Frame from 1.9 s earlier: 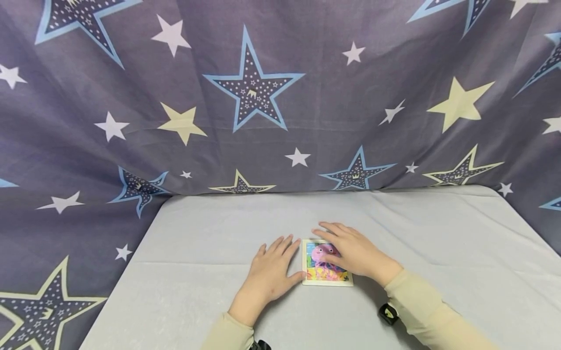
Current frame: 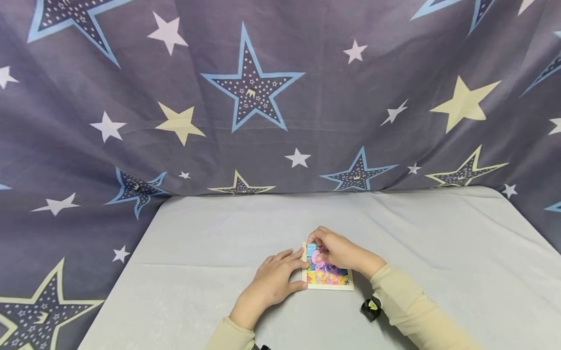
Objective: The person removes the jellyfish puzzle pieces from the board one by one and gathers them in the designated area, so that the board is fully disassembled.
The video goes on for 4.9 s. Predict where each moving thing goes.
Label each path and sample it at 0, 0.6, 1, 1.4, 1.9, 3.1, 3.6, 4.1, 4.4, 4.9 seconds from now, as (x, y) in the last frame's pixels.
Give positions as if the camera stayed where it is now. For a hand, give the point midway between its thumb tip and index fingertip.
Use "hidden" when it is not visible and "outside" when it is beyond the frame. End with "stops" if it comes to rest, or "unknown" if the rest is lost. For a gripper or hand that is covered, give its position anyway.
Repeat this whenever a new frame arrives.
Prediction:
blue and pink corner puzzle piece: (313, 249) (314, 248) (316, 246) (316, 247) (327, 238) (357, 222) stops
right hand: (309, 250) (307, 249) (309, 248) (310, 247) (320, 234) (353, 215) (351, 218) (351, 218) (348, 214) (328, 232)

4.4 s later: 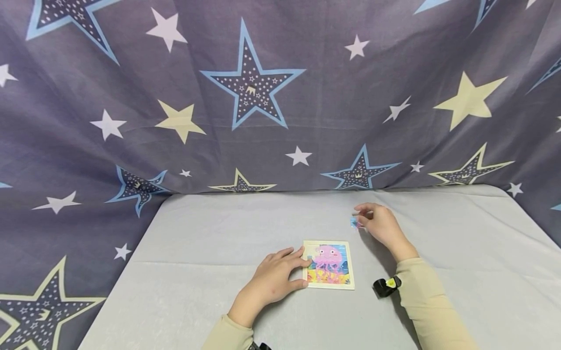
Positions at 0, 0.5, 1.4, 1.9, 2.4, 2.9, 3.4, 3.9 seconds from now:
right hand: (349, 213) (329, 231) (315, 250) stops

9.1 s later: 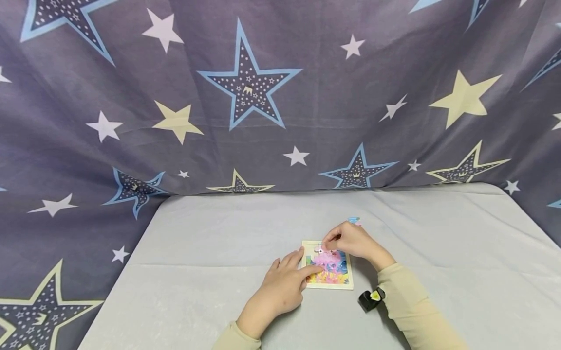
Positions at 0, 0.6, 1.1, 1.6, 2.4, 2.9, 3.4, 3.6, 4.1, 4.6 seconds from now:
pink puzzle piece with jellyfish eyes: (326, 249) (325, 249) (326, 248) (326, 249) (326, 248) (327, 249) (327, 246) (329, 241) (354, 222) (369, 218)
right hand: (318, 245) (318, 245) (317, 244) (318, 244) (315, 246) (317, 245) (318, 241) (321, 238) (350, 220) (365, 216)

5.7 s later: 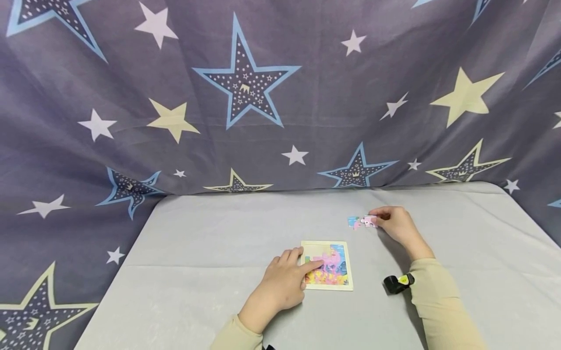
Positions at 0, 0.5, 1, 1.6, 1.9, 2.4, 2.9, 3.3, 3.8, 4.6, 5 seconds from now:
blue corner puzzle piece with pink tab: (338, 250) (338, 250) (338, 250) (338, 250) (338, 250) (338, 250) (339, 249) (338, 249) (337, 249) (339, 250) (346, 241)
right hand: (365, 216) (364, 216) (355, 218) (334, 242) (330, 250) (329, 251) (329, 252) (328, 252) (330, 253) (332, 249) (338, 238)

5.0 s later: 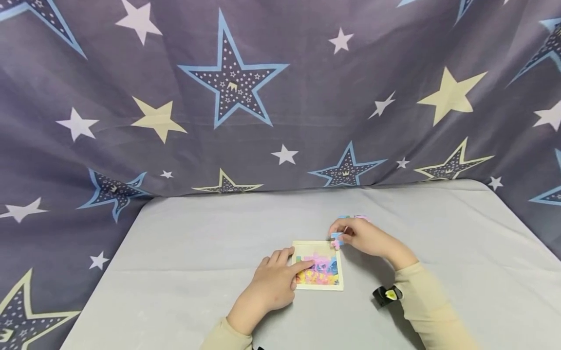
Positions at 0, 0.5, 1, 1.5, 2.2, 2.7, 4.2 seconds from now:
blue corner puzzle piece with pink tab: (337, 240) (347, 228) (357, 220) (373, 216) (377, 218) (377, 219) hidden
right hand: (329, 237) (340, 222) (352, 215) (365, 210) (370, 215) (370, 216) (356, 225)

